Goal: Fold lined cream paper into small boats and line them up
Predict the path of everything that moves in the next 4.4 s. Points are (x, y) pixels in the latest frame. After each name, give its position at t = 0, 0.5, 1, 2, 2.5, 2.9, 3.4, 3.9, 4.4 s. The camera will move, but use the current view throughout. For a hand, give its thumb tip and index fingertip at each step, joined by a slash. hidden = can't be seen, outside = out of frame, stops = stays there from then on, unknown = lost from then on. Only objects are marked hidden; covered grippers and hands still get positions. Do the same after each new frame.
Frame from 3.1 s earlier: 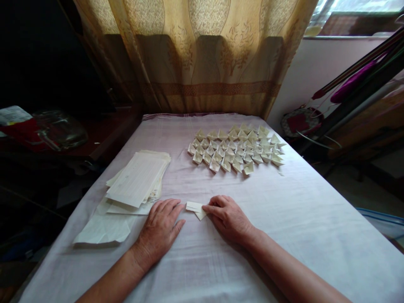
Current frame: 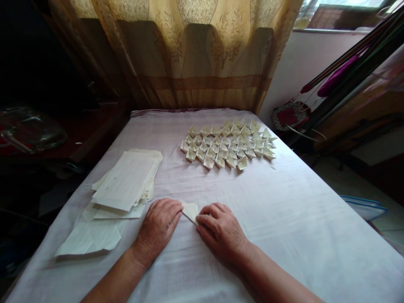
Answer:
folded cream paper: (191, 213) (193, 212) (200, 212) (194, 206) (193, 206) (195, 207) (194, 202) (195, 199) (197, 198)
left hand: (181, 212)/(185, 209) (182, 210)/(184, 206) (193, 221)/(198, 219) (188, 233)/(200, 223) (187, 231)/(202, 220) (188, 227)/(201, 220) (179, 213)/(185, 208) (182, 205)/(184, 200) (186, 205)/(188, 204)
right hand: (199, 223)/(196, 224) (204, 219)/(199, 218) (212, 217)/(203, 214) (200, 213)/(198, 211) (200, 210)/(199, 210) (203, 215)/(199, 214) (206, 209)/(203, 209) (201, 215)/(204, 209) (207, 206)/(205, 202)

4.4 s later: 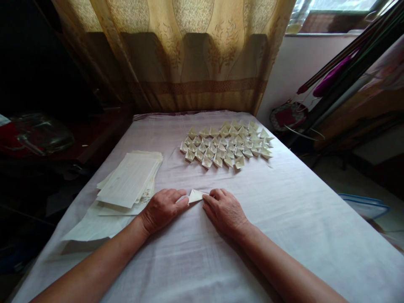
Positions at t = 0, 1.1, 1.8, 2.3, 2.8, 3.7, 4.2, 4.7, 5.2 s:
folded cream paper: (195, 196) (197, 201) (197, 208) (200, 207) (201, 208) (198, 209) (197, 209) (198, 209) (198, 206)
left hand: (184, 202)/(186, 201) (189, 212)/(195, 209) (193, 215)/(195, 216) (197, 216)/(195, 220) (198, 213)/(196, 215) (185, 228)/(193, 224) (185, 230)/(194, 223) (187, 229)/(197, 222) (199, 232)/(200, 225)
right hand: (205, 203)/(203, 200) (199, 208)/(200, 201) (202, 214)/(196, 204) (205, 224)/(196, 217) (205, 226)/(195, 217) (205, 225)/(197, 218) (205, 224)/(197, 218) (206, 222)/(199, 217) (209, 216)/(201, 215)

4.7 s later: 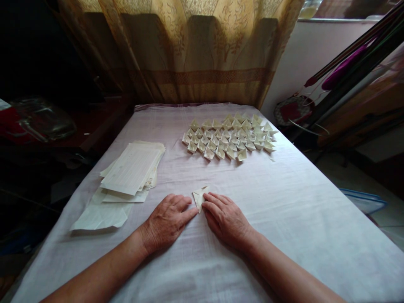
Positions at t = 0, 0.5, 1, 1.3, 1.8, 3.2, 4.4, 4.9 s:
folded cream paper: (199, 199) (200, 196) (199, 193) (196, 191) (192, 171) (193, 166) (192, 168) (188, 167)
left hand: (188, 217)/(199, 211) (200, 219)/(201, 213) (191, 204)/(192, 210) (185, 199)/(192, 199) (182, 167)/(186, 165) (183, 168)/(184, 168) (186, 169)/(187, 169) (183, 170)/(186, 171)
right hand: (208, 211)/(201, 206) (210, 205)/(203, 204) (209, 192)/(204, 190) (207, 191)/(204, 192) (202, 169)/(200, 173) (204, 168)/(201, 169) (199, 169)/(194, 167) (193, 171)/(188, 169)

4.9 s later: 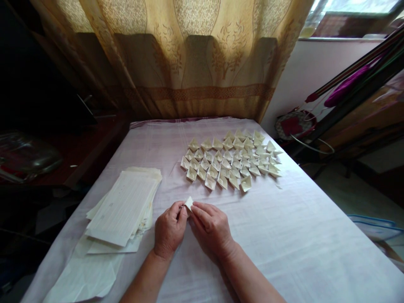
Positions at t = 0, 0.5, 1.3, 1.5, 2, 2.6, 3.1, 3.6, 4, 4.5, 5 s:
folded cream paper: (189, 204) (186, 209) (192, 212) (191, 213) (193, 219) (191, 221) (190, 215) stops
left hand: (182, 207)/(186, 205) (181, 206)/(183, 210) (188, 213)/(186, 216) (187, 213)/(186, 218) (189, 217)/(191, 219) (184, 215)/(184, 224) (180, 231)/(189, 222) (181, 228)/(191, 220) (183, 216)/(190, 212) (184, 209)/(188, 210) (181, 234)/(189, 216)
right hand: (194, 212)/(188, 209) (190, 220)/(186, 212) (199, 209)/(197, 214) (197, 208)/(193, 212) (194, 206)/(193, 211) (190, 207)/(188, 213) (195, 204)/(191, 206) (194, 232)/(188, 225) (196, 240)/(188, 227) stops

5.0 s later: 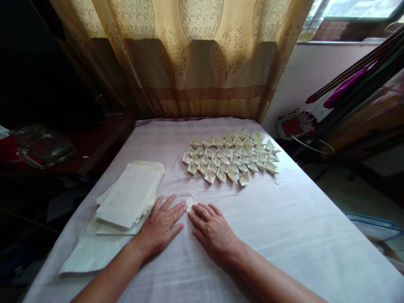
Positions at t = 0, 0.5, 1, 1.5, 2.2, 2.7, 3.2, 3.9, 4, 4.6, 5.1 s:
folded cream paper: (191, 205) (190, 206) (192, 207) (193, 207) (192, 210) (190, 209) (190, 209) (189, 210) (188, 208) (191, 211) (192, 213)
left hand: (181, 222)/(189, 207) (184, 213)/(192, 204) (190, 207)/(193, 203) (189, 209)/(195, 202) (186, 214)/(194, 205) (182, 207)/(193, 203) (185, 206)/(193, 203) (181, 203)/(191, 202) (177, 204)/(189, 201) (186, 217)/(191, 211) (187, 219)/(193, 212)
right hand: (193, 229)/(187, 214) (193, 229)/(187, 214) (195, 233)/(188, 217) (198, 220)/(195, 208) (193, 231)/(188, 218) (194, 227)/(188, 216) (194, 228)/(187, 217) (194, 226)/(187, 219) (194, 226)/(187, 218) (197, 221)/(192, 212) (192, 217)/(192, 212)

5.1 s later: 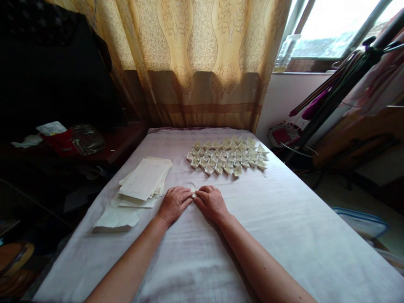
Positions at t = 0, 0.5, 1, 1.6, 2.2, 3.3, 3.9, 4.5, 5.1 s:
folded cream paper: (194, 195) (194, 197) (192, 199) (192, 199) (192, 198) (192, 198) (192, 198) (201, 186) (198, 196)
left hand: (190, 199)/(195, 195) (192, 199)/(190, 200) (188, 196)/(187, 198) (188, 196)/(184, 199) (186, 195)/(185, 195) (183, 196)/(191, 193) (190, 192)/(193, 192) (197, 185)/(196, 187) (193, 199)/(194, 200)
right hand: (194, 198)/(194, 195) (197, 198)/(197, 199) (197, 194)/(198, 197) (198, 193)/(199, 197) (197, 193)/(198, 194) (199, 193)/(198, 195) (200, 191)/(198, 193) (203, 188)/(199, 187) (202, 198)/(199, 198)

